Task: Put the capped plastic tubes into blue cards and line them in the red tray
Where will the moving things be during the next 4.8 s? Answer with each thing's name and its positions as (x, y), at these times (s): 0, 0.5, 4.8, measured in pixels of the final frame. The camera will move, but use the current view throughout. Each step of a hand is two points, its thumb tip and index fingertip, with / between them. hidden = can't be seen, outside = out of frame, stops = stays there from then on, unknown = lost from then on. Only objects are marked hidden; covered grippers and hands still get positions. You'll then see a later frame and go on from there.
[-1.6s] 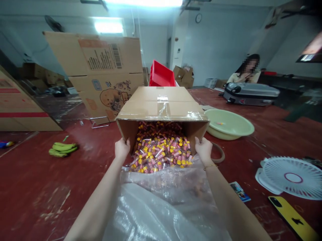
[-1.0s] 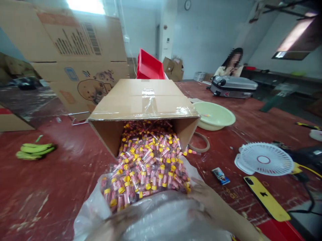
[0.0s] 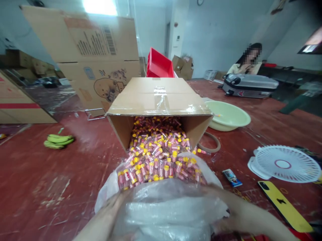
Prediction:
translucent white plastic bag: (164, 211) (154, 205) hidden
left hand: (132, 230)/(137, 192) (179, 221)/(178, 191) unknown
right hand: (209, 210)/(198, 186) (182, 149)/(180, 145) (287, 159)/(282, 151)

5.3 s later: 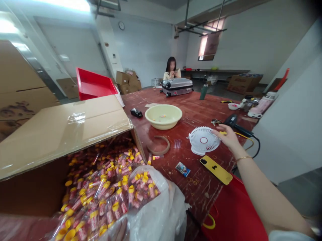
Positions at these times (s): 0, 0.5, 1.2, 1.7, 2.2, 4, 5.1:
stack of blue cards: (183, 169) (182, 171) (155, 212) (164, 214) (142, 210) outside outside
right hand: (213, 133)/(216, 128) (181, 167)/(183, 164) (164, 217)/(160, 211) (189, 176)/(192, 183) (147, 216)/(143, 208) unknown

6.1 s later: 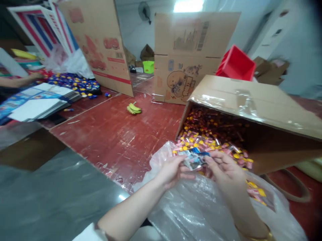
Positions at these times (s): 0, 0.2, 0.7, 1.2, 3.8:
stack of blue cards: (195, 161) (212, 164) hidden hidden (201, 184)
small stack of blue cards: hidden (172, 146) (150, 144) stops
left hand: (187, 154)/(194, 157) (168, 146)/(171, 146) (150, 142)/(147, 140) (133, 155)/(130, 162) (133, 171)/(135, 183)
right hand: (207, 158)/(209, 156) (218, 163)/(221, 161) unknown

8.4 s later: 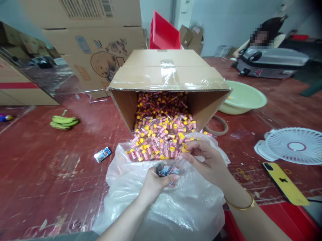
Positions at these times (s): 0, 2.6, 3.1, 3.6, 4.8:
stack of blue cards: (167, 173) (185, 167) (187, 169) (185, 169) (170, 168)
left hand: (181, 176)/(176, 172) (195, 165)/(190, 164) (201, 171)/(188, 164) (197, 168)/(189, 165) (183, 173)/(177, 169)

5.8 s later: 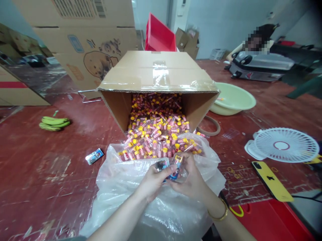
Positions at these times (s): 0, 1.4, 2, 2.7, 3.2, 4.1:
stack of blue cards: (165, 168) (163, 170) (158, 170) (160, 173) (162, 168) (166, 169)
yellow-capped plastic tube: hidden hidden (173, 148) (168, 157) (168, 165) (179, 164)
left hand: (178, 166)/(179, 166) (174, 168)/(171, 170) (171, 173)/(165, 172) (174, 177)/(167, 175) (168, 153)/(172, 157) (179, 170)/(178, 164)

